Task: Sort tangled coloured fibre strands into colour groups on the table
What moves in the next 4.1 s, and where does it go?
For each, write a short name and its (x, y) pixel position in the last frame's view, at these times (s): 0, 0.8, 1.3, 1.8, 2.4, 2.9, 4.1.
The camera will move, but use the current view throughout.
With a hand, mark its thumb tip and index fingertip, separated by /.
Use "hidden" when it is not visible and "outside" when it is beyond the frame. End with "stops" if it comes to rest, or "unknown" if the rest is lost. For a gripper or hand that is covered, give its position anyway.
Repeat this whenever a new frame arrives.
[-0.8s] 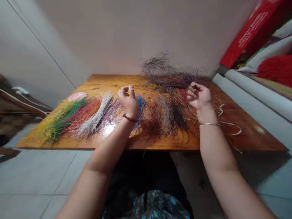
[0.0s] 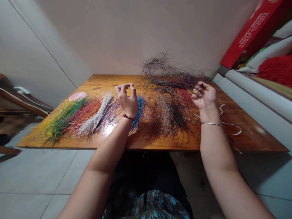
thin brown fibre strand: (136, 87) (152, 98) (159, 109) (161, 116) hidden hidden hidden
left hand: (132, 85)/(132, 88) (152, 97)/(151, 99) (162, 107)/(159, 108) (169, 118)/(165, 119) (161, 107)/(163, 105) (163, 113)/(166, 112) (161, 109)/(166, 107)

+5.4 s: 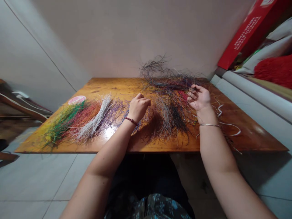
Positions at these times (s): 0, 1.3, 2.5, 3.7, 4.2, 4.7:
tangled bunch of dark fibre strands: (187, 88) (181, 89) (177, 90) (186, 87) stops
left hand: (150, 104)/(150, 107) (152, 99)/(150, 94) (155, 101)/(154, 95) (151, 101)/(151, 103) (145, 98)/(145, 101) (158, 109)/(157, 106)
right hand: (195, 86)/(196, 87) (183, 89)/(184, 91) (179, 91)/(179, 93) (193, 83)/(194, 88) (191, 84)/(193, 88) (191, 85)/(192, 88)

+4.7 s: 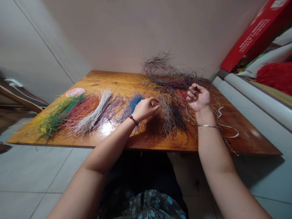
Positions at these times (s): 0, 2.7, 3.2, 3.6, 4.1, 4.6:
tangled bunch of dark fibre strands: (188, 87) (185, 87) (185, 88) (184, 88) (181, 88) (181, 89)
right hand: (195, 84)/(196, 88) (186, 88)/(186, 91) (186, 89)/(185, 91) (185, 89)/(184, 91) (181, 90)/(180, 93) (182, 90)/(182, 93)

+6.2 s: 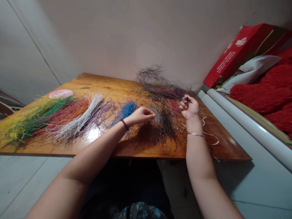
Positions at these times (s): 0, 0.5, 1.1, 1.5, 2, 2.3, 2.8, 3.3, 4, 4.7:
tangled bunch of dark fibre strands: (182, 97) (180, 97) (175, 97) (173, 97) (172, 97) (173, 97) (176, 97) (184, 97) stops
thin brown fibre strand: hidden hidden (165, 109) (164, 108) (164, 108) (164, 110) (165, 108) (157, 103) (149, 109) (153, 112)
left hand: (156, 117)/(155, 118) (160, 119)/(161, 120) (161, 113)/(160, 118) (161, 111)/(160, 118) (161, 113)/(160, 118) (161, 116)/(158, 120) (160, 114)/(156, 118) (151, 103)/(149, 107) (147, 107)/(147, 110) (152, 108)/(152, 113)
right hand: (187, 96)/(187, 97) (184, 97)/(184, 98) (175, 97)/(176, 100) (172, 97)/(173, 101) (171, 97)/(172, 101) (171, 97)/(172, 101) (178, 96)/(179, 99) (189, 95)/(189, 97) stops

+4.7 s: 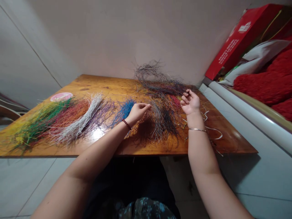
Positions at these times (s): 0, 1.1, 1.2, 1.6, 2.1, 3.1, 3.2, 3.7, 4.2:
tangled bunch of dark fibre strands: (183, 92) (182, 92) (182, 93) (179, 92) (173, 91) (170, 92) (170, 92) (169, 92) (168, 93)
left hand: (151, 106)/(151, 110) (159, 117)/(166, 115) (158, 116)/(165, 114) (151, 105)/(153, 105) (149, 100)/(152, 105) (155, 109)/(154, 113) (154, 108)/(153, 114) (155, 108)/(150, 115) (155, 107)/(156, 112)
right hand: (188, 90)/(189, 92) (187, 90)/(188, 92) (187, 90)/(187, 93) (181, 90)/(182, 93) (171, 93)/(173, 96) (168, 95)/(169, 98) (168, 95)/(169, 98) (167, 95)/(168, 99) (166, 97)/(167, 100)

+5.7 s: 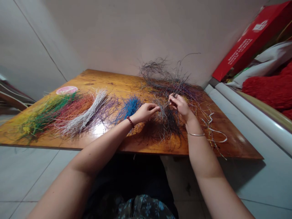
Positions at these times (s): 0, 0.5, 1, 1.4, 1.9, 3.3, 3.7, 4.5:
tangled bunch of dark fibre strands: (172, 92) (176, 92) (184, 92) (188, 92) (187, 91) (189, 92) stops
thin brown fibre strand: (164, 105) (166, 103) (166, 101) (163, 97) (154, 92) (137, 90) (149, 102) (160, 116)
left hand: (161, 108)/(159, 113) (160, 107)/(158, 112) (158, 104)/(157, 110) (152, 98)/(153, 104) (142, 90)/(144, 97) (124, 85)/(130, 90) (147, 99)/(145, 104) (161, 113)/(156, 115)
right hand: (169, 97)/(170, 100) (175, 94)/(176, 97) (186, 92)/(186, 94) (190, 91)/(190, 93) (190, 91)/(189, 93) (192, 91)/(192, 93) stops

